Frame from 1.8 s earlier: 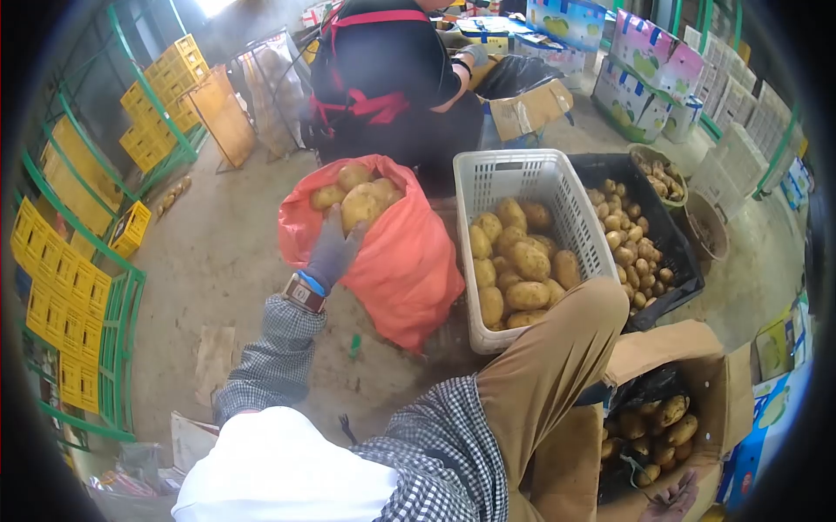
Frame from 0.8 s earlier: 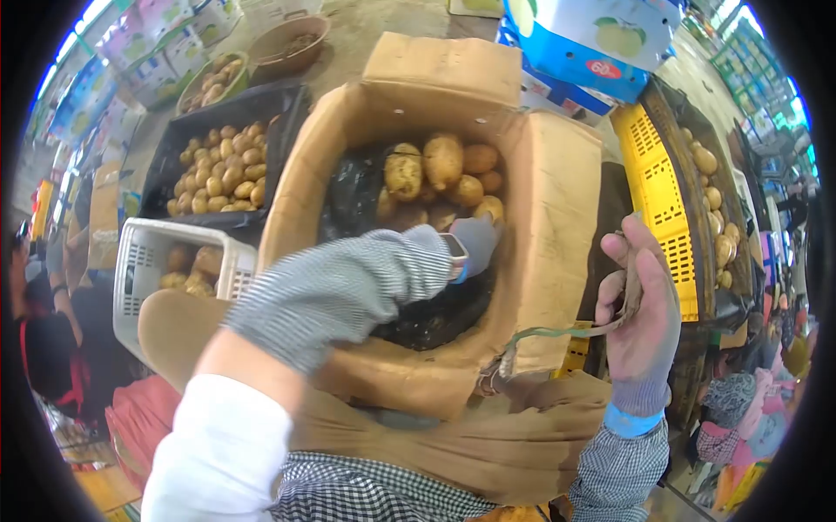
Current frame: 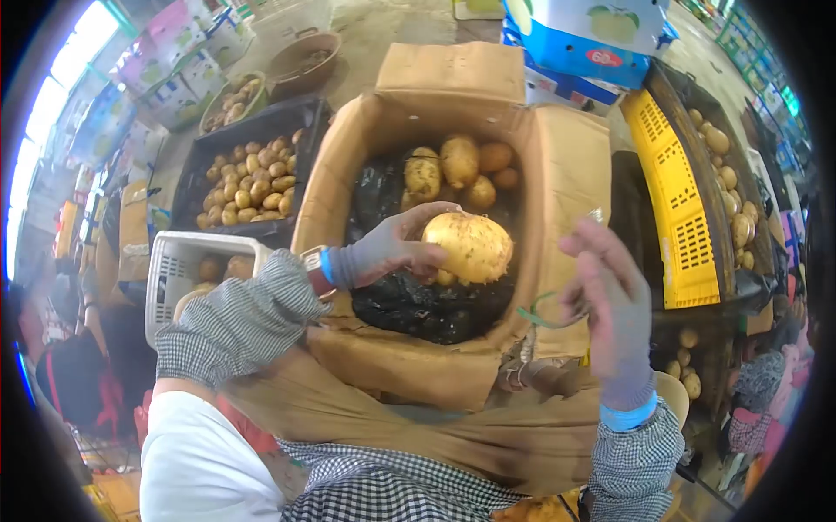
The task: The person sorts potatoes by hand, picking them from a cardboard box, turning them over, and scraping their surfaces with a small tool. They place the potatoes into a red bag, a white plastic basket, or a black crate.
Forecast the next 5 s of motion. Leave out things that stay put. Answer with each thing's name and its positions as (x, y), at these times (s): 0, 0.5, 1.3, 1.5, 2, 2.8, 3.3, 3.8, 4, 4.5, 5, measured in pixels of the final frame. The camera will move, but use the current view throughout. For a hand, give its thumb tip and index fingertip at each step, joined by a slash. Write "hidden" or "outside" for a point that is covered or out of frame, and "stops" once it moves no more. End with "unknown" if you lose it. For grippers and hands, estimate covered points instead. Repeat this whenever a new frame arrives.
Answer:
small scraping knife with green cord: (584, 271) (461, 236) (452, 234) (450, 233) (445, 233) (436, 232) (450, 224) (464, 216) (455, 227) (440, 229) (447, 234)
large plump yellow potato: (468, 247) (418, 270) (415, 270) (412, 277) (421, 265) (407, 286) (425, 269) (417, 264) (407, 275) (418, 305) (416, 303)
left hand: (445, 254)/(457, 218) (414, 301)/(422, 235) (415, 302)/(416, 229) (382, 246)/(409, 239) (398, 259)/(416, 234) (385, 251)/(424, 255) (377, 239)/(407, 219) (367, 232)/(423, 234) (374, 239)/(425, 250) (400, 260)/(430, 271) (394, 259)/(437, 280)
right hand: (587, 254)/(579, 228) (421, 301)/(449, 240) (442, 281)/(447, 243) (443, 280)/(442, 252) (451, 263)/(446, 253) (412, 301)/(434, 240) (466, 254)/(440, 245) (424, 311)/(454, 223) (410, 321)/(439, 238) (441, 236)/(433, 263) (437, 256)/(434, 262)

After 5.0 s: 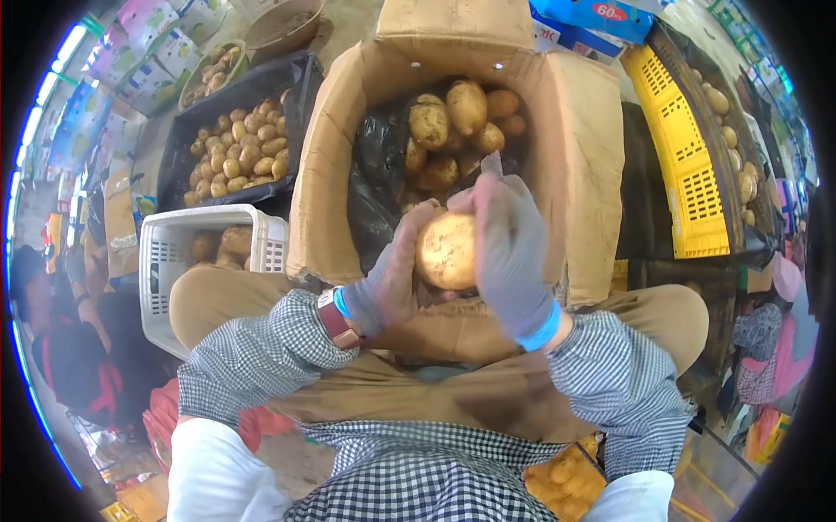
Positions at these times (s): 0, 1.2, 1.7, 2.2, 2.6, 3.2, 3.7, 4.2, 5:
small scraping knife with green cord: (491, 168) (499, 202) (508, 193) (518, 181) (529, 170) (536, 178) (541, 186) (543, 196) hidden
large plump yellow potato: (449, 251) (445, 232) (446, 263) (473, 197) (472, 209) (496, 204) (478, 213) (475, 222) (318, 154)
left hand: (421, 204)/(468, 225) (431, 214)/(423, 178) (421, 257)/(428, 200) (408, 247)/(431, 161) (396, 175)/(436, 168) (461, 258)/(443, 160) (456, 277)/(441, 166) (453, 276)/(445, 180) (205, 170)/(297, 131)
right hand: (487, 191)/(474, 202) (486, 201)/(465, 204) (427, 279)/(413, 266) (466, 248)/(472, 173) (461, 275)/(485, 163) (523, 215)/(487, 182) (501, 247)/(507, 172) (512, 238)/(508, 181) (496, 183)/(468, 171)

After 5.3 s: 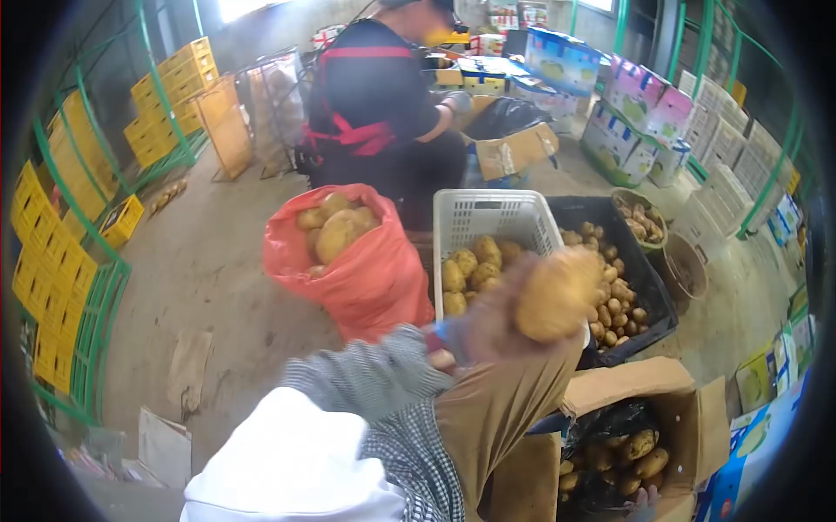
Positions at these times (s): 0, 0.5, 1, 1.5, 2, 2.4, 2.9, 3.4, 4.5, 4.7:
red bag: (359, 271) (359, 271) (361, 280) (358, 279) (362, 281) (360, 282) (361, 278) (375, 268) stops
large plump yellow potato: (558, 294) (300, 241) (316, 236) stops
left hand: (520, 248)/(578, 275) (304, 245)/(291, 240) (288, 260)/(272, 260) (276, 208)/(276, 203) (281, 231)/(277, 223) (276, 244)/(276, 240) (279, 223)/(292, 219) (302, 232)/(312, 224) (301, 247)/(314, 238) (298, 263)/(308, 259)
right hand: (643, 494)/(645, 488) (642, 493)/(646, 482) (637, 489)/(645, 476) (645, 491)/(649, 483) (635, 487)/(642, 478) (637, 487)/(643, 479) (658, 486)/(668, 476) (408, 205)/(446, 214) (495, 193)/(491, 197) (613, 197)/(599, 195)

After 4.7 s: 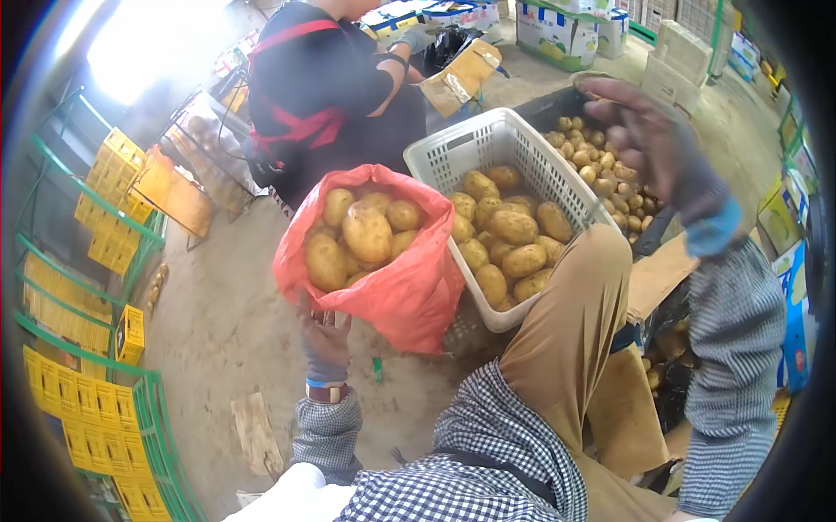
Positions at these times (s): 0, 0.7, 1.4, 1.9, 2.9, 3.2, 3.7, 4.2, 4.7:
small scraping knife with green cord: hidden (752, 439) (759, 445) hidden hidden (688, 433) (692, 426) (701, 424) (700, 424)
red bag: (381, 265) (530, 261) stops
oblong yellow potato: hidden (761, 369) (710, 371) (722, 381) (720, 388) (707, 389) (712, 395) (708, 399) (720, 386)
left hand: (301, 299)/(309, 287) (745, 329)/(758, 310) (707, 368)/(716, 366) (740, 359)/(728, 362) (733, 382)/(743, 360) (733, 362)/(733, 358) (732, 372)/(740, 358) (734, 349)/(729, 348) (717, 396)/(734, 386)
right hand: (615, 88)/(592, 89) (768, 424)/(774, 409) unknown

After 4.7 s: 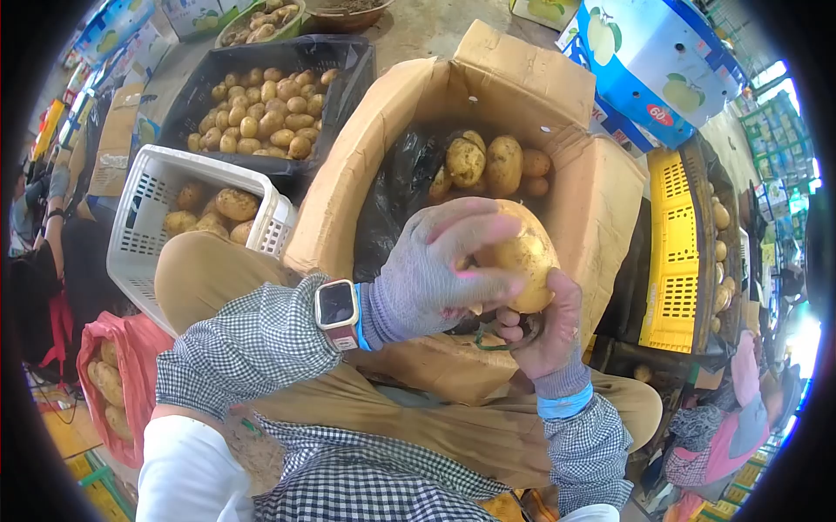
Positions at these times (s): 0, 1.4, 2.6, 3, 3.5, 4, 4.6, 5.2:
small scraping knife with green cord: (507, 337) hidden hidden (711, 379) hidden hidden hidden hidden
oblong yellow potato: (517, 256) (519, 258) (523, 268) (758, 380) hidden hidden hidden hidden
long golden potato: (503, 166) (503, 166) (503, 166) (503, 166) (503, 166) (517, 176) (579, 269) hidden
left hand: (497, 302)/(514, 282) (498, 312)/(505, 203) (491, 257)/(491, 213) (469, 203)/(463, 198) (504, 224)/(496, 196) (506, 191)/(530, 175) (532, 266)/(613, 249) (419, 239)/(466, 189)
right hand: (557, 268)/(516, 268) (580, 275)/(536, 243) (533, 307)/(528, 247) (751, 410)/(762, 357) (623, 442)/(614, 439) (716, 412)/(713, 397) (596, 309)/(562, 240) unknown

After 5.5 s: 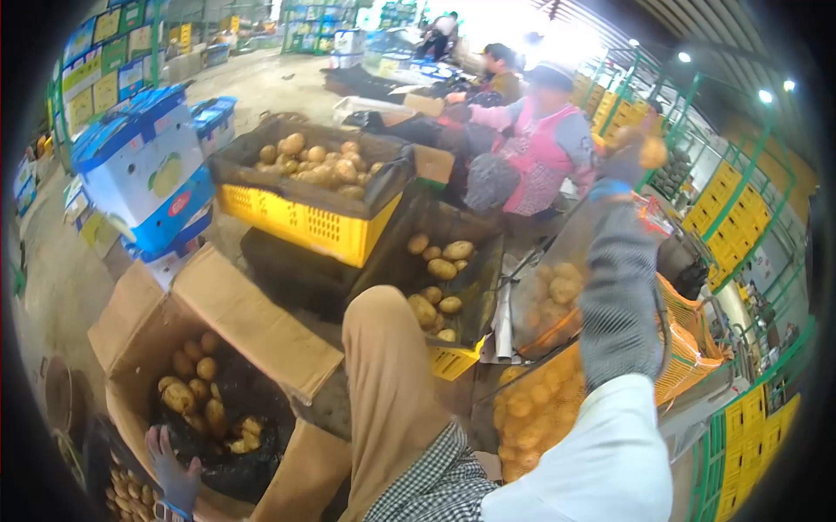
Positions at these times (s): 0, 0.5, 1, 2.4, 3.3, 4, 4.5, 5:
small scraping knife with green cord: hidden hidden (246, 288) hidden (302, 208) (278, 222) (206, 378) hidden
round yellow potato: (206, 368) (206, 368) hidden (244, 406) (309, 171) hidden hidden hidden
small oval potato: (192, 350) (192, 350) (192, 350) (192, 350) (192, 350) (195, 353) (175, 400) (185, 423)
left hand: (192, 465)/(163, 431) (206, 462)/(186, 438) (215, 362)/(202, 357) (223, 444)/(179, 412) (210, 415)/(203, 406) (197, 363)/(190, 344) (205, 417)/(169, 380) (214, 438)/(174, 402)
right hand: (640, 133)/(636, 129) (317, 162)/(305, 147) (232, 265)/(228, 251) (220, 436)/(194, 398) (308, 168)/(297, 171) (271, 197)/(264, 197) (192, 387)/(195, 383) (199, 425)/(195, 417)

